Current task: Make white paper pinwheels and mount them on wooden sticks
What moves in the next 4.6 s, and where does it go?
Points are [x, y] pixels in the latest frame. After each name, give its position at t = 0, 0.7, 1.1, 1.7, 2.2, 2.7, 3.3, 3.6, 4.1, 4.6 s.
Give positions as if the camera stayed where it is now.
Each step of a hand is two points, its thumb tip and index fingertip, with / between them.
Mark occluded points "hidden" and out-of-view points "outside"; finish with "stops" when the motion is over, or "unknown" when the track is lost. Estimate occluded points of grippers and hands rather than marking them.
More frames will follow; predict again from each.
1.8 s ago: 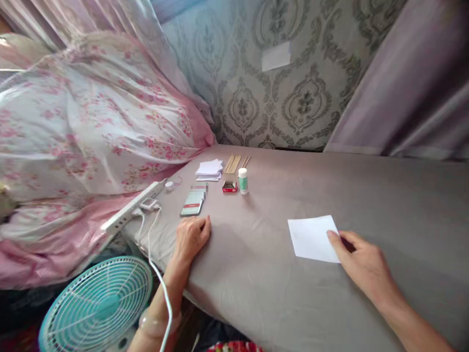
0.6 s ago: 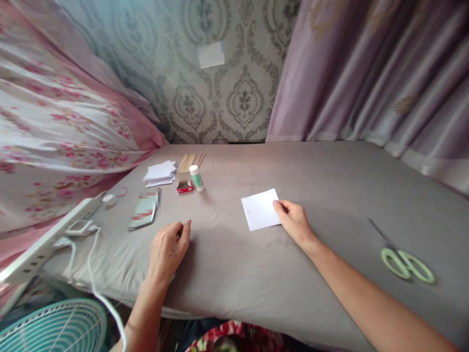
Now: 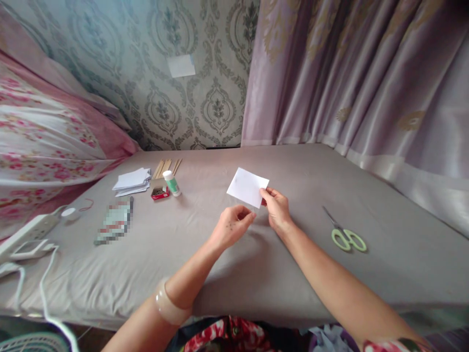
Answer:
white paper square: [248, 187] [247, 183] [238, 181] [236, 177] [234, 174] [233, 173] [228, 159] [228, 157] [233, 155] [235, 157]
scissors with pale green handles: [342, 233] [342, 233] [342, 233] [342, 233] [341, 231] [312, 187] [252, 180] [246, 188] stops
left hand: [257, 214]/[255, 221] [247, 192]/[245, 193] [239, 192]/[234, 190] [237, 188]/[232, 188] [236, 184]/[232, 187] [237, 184]/[232, 187] [235, 171]/[229, 175] [234, 168]/[229, 172] [238, 168]/[235, 174] [240, 169]/[237, 174]
right hand: [260, 189]/[259, 189] [257, 190]/[258, 191] [299, 200]/[302, 204] [339, 239]/[351, 243] [341, 238]/[360, 246] [307, 197]/[311, 200] [242, 181]/[249, 193] [237, 192]/[246, 201] stops

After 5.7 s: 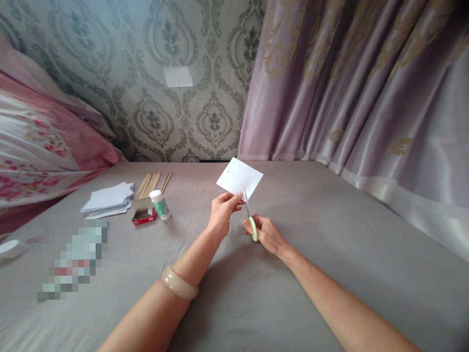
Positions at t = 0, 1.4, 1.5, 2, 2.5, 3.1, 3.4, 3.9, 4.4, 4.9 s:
white paper square: [240, 178] [240, 178] [239, 178] [249, 185] [248, 185] [248, 185] [248, 186] [247, 186] [243, 183] [235, 183]
scissors with pale green handles: [250, 217] [250, 218] [250, 218] [253, 214] [254, 214] [254, 214] [254, 214] [254, 215] [250, 220] [273, 202]
left hand: [244, 194]/[242, 199] [244, 195]/[242, 199] [244, 194]/[242, 199] [251, 201]/[248, 207] [250, 201]/[248, 207] [250, 201]/[248, 207] [250, 201]/[248, 207] [246, 197]/[244, 205] [241, 194]/[238, 202] [230, 194]/[226, 197]
right hand: [241, 223]/[250, 231] [241, 223]/[251, 231] [240, 223]/[250, 231] [244, 220]/[251, 228] [245, 221]/[252, 229] [245, 221]/[252, 229] [244, 221]/[252, 229] [244, 221]/[252, 230] [241, 226]/[250, 233] [260, 204]/[262, 211]

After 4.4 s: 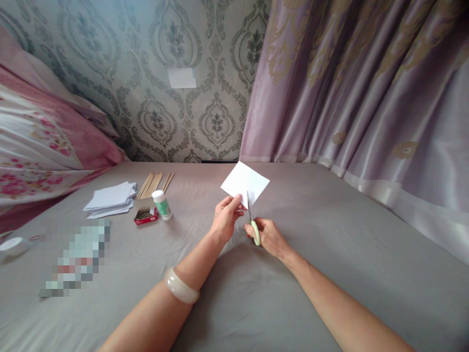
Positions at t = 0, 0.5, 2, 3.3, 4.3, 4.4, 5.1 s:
white paper square: [245, 184] [237, 184] [261, 195] [245, 178] stops
scissors with pale green handles: [252, 221] [275, 204] [286, 203] [255, 219] stops
left hand: [243, 195]/[240, 203] [232, 195]/[228, 198] [262, 212]/[255, 216] [248, 196]/[245, 196] stops
right hand: [243, 227]/[252, 234] [262, 205]/[264, 213] [272, 202]/[276, 211] [246, 226]/[255, 233] stops

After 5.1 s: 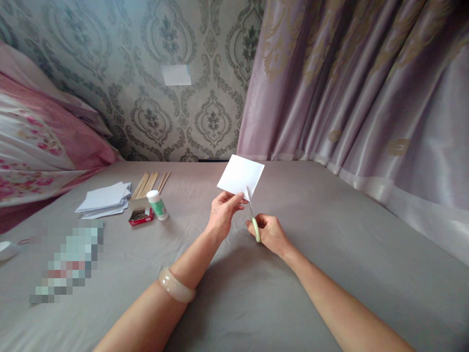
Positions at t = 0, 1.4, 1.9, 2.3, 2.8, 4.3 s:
white paper square: [240, 177] [249, 184] [249, 185] [249, 184] [226, 180] [247, 199]
scissors with pale green handles: [253, 217] [256, 214] [256, 214] [256, 214] [253, 221] [276, 204]
left hand: [246, 195]/[242, 196] [252, 203]/[249, 205] [252, 203]/[248, 205] [252, 202]/[248, 205] [230, 192]/[227, 194] [236, 198]/[233, 201]
right hand: [245, 224]/[253, 230] [248, 222]/[256, 228] [248, 221]/[255, 228] [249, 221]/[255, 229] [245, 228]/[248, 229] [262, 207]/[266, 212]

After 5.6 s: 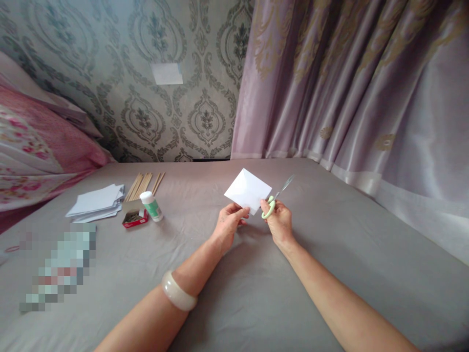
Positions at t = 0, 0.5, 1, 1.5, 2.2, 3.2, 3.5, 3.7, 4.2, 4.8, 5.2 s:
white paper square: [248, 191] [226, 177] [233, 179] [233, 179] [234, 178] [236, 180] [242, 184] stops
scissors with pale green handles: [274, 199] [250, 214] [247, 218] [248, 217] [248, 216] [249, 216] [252, 214] stops
left hand: [252, 209]/[248, 209] [233, 193]/[228, 196] [240, 196]/[235, 198] [240, 195]/[236, 197] [240, 196]/[237, 198] [242, 199]/[239, 198] [247, 203]/[245, 202] stops
right hand: [261, 200]/[267, 208] [239, 218]/[247, 227] [238, 224]/[243, 234] [238, 223]/[245, 234] [239, 222]/[247, 233] [241, 222]/[248, 231] [243, 221]/[248, 228] [243, 221]/[248, 226] [244, 222]/[250, 228] stops

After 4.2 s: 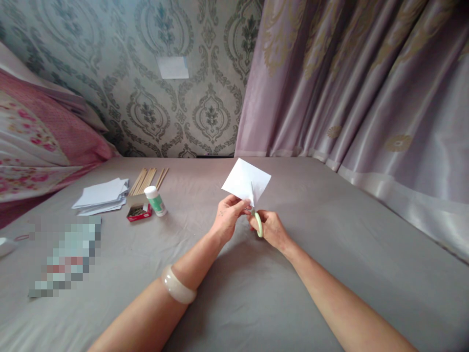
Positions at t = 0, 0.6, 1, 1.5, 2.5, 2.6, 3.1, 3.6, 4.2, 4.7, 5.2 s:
white paper square: [246, 182] [247, 182] [246, 182] [250, 182] [253, 199] [254, 199] [260, 190] [235, 178] [240, 178] stops
scissors with pale green handles: [256, 211] [255, 211] [255, 211] [253, 214] [280, 197] [279, 198] [286, 198] [257, 211] [252, 215] stops
left hand: [252, 201]/[249, 201] [252, 201]/[249, 200] [252, 201]/[249, 200] [249, 198]/[247, 201] [240, 202]/[242, 201] [241, 200]/[242, 200] [261, 208]/[258, 208] [241, 190]/[235, 193] [246, 193]/[240, 195] stops
right hand: [247, 220]/[253, 226] [249, 220]/[253, 227] [250, 221]/[253, 226] [248, 222]/[251, 228] [266, 200]/[273, 210] [265, 201]/[272, 209] [272, 197]/[276, 205] [248, 209]/[251, 226] [241, 220]/[250, 232] stops

